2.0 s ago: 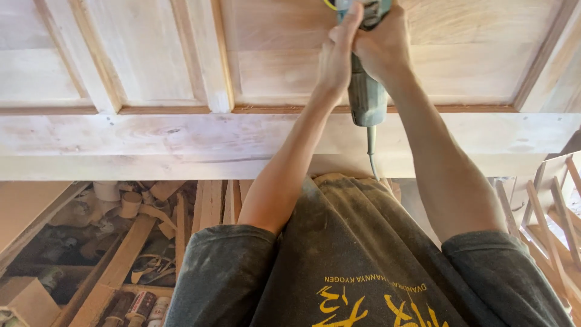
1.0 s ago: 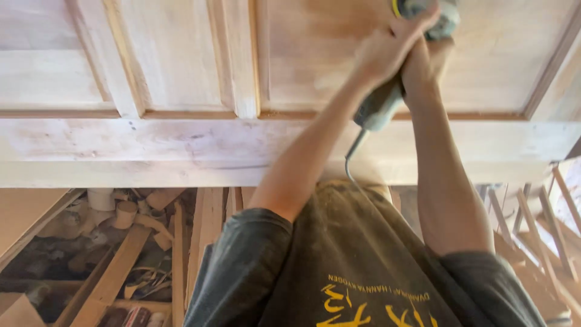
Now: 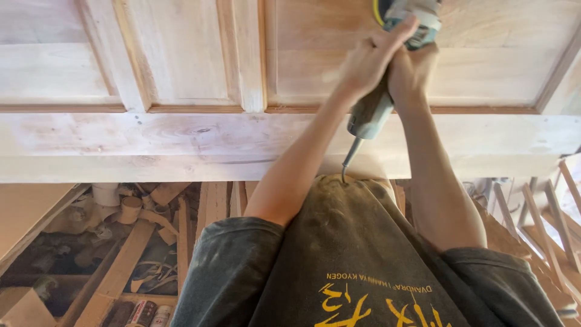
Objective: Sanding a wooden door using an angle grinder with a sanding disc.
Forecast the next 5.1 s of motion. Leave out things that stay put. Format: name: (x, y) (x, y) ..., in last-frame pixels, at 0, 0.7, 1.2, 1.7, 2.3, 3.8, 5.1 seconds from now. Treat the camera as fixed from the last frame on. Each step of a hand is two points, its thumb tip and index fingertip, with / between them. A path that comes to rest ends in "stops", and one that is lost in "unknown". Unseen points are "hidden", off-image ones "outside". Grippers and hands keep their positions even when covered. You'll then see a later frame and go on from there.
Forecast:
teal angle grinder with sanding disc: (396, 60) (327, 76) (366, 52) (329, 97) (315, 80) (340, 50) (340, 122)
left hand: (403, 29)/(406, 56) (324, 69)/(335, 84) (359, 39)/(366, 60) (315, 88)/(329, 97) (302, 76)/(320, 77) (327, 32)/(339, 56) (332, 118)/(335, 119)
right hand: (385, 37)/(386, 44) (314, 82)/(331, 62) (345, 47)/(357, 35) (313, 100)/(332, 83) (300, 84)/(319, 65) (318, 36)/(333, 30) (326, 127)/(346, 115)

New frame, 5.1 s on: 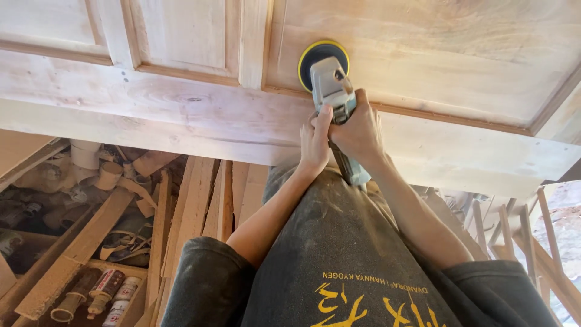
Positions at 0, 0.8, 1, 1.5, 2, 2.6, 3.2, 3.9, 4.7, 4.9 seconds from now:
teal angle grinder with sanding disc: (338, 111) (492, 65) (546, 81) outside (570, 35) outside outside outside outside outside
left hand: (331, 105)/(333, 108) (529, 47)/(480, 78) outside/(535, 80) outside outside/(561, 21) outside outside outside outside outside
right hand: (323, 113)/(345, 104) (472, 47)/(481, 47) (535, 65)/(533, 66) outside (572, 0)/outside outside outside outside unknown

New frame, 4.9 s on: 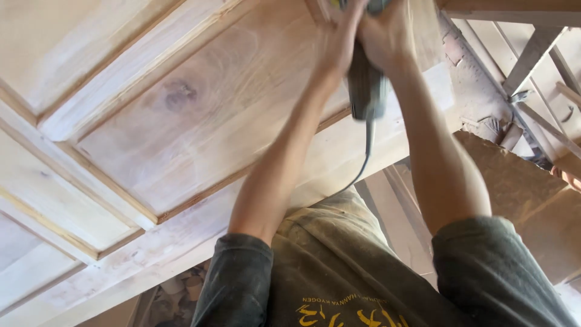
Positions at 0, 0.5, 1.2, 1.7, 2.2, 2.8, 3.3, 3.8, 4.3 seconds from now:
teal angle grinder with sanding disc: (366, 41) (392, 65) (440, 60) (451, 69) (442, 38) (432, 32) (412, 17) (396, 8) (447, 72)
left hand: (360, 4)/(370, 5) (400, 45)/(390, 79) (462, 32)/(439, 69) (469, 41)/(442, 77) (459, 7)/(425, 51) (442, 2)/(418, 48) outside/(401, 5) outside (476, 45)/(445, 68)
right hand: (355, 22)/(355, 19) (377, 47)/(385, 40) (425, 43)/(429, 47) (432, 51)/(441, 53) (425, 22)/(430, 29) (408, 18)/(417, 16) (386, 2)/outside outside (427, 60)/(443, 51)

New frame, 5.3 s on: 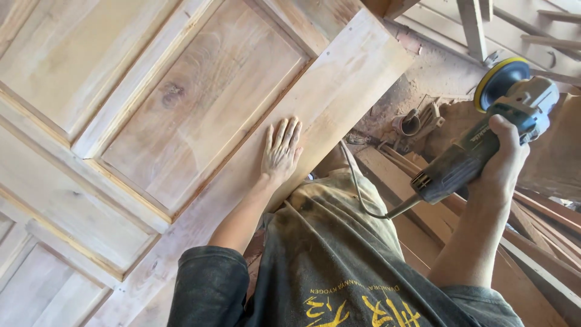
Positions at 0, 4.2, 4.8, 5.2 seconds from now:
teal angle grinder with sanding disc: (490, 134) outside outside outside
left hand: (302, 147)/(298, 121) outside outside outside
right hand: (501, 120)/(497, 111) outside outside outside

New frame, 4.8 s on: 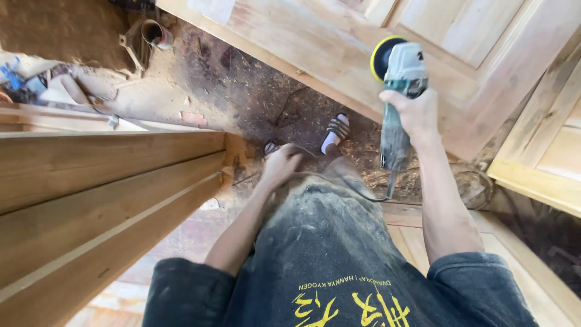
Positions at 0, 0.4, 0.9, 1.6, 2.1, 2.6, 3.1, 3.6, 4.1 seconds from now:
teal angle grinder with sanding disc: (401, 100) (421, 110) (390, 78) (262, 32) (243, 34) (258, 18) (361, 47) (477, 120) (443, 106)
left hand: (300, 165)/(296, 154) (429, 94)/(411, 114) (396, 51)/(384, 86) (233, 9)/(273, 38) (209, 12)/(246, 36) outside/(259, 18) (369, 16)/(355, 57) (511, 96)/(467, 123) (453, 91)/(436, 107)
right hand: (377, 95)/(397, 86) (411, 99)/(422, 100) (380, 69)/(392, 69) (252, 40)/(270, 24) (232, 36)/(252, 25) (240, 9)/(273, 8) (345, 41)/(369, 51) (465, 106)/(470, 110) (432, 104)/(449, 102)

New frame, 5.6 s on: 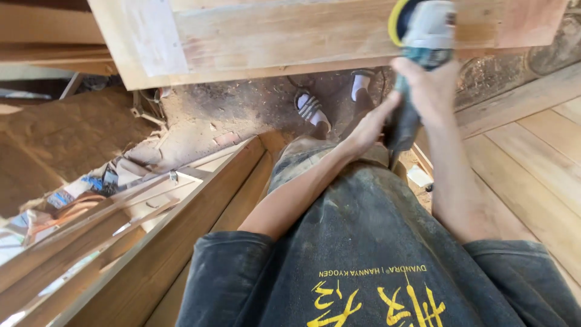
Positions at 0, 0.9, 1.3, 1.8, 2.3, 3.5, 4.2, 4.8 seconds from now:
teal angle grinder with sanding disc: (418, 71) (316, 74) (505, 119) (459, 145) (416, 212) (498, 214) (548, 191) outside
left hand: (391, 95)/(402, 100) (317, 142)/(319, 135) (469, 167)/(426, 132) (356, 15)/outside outside outside (479, 160)/(438, 190) (510, 12)/outside
right hand: (397, 66)/(414, 49) (312, 71)/(302, 59) (537, 107)/(500, 103) (490, 138)/(464, 133) (437, 213)/(425, 200) (526, 211)/(514, 193) outside/(559, 176) outside

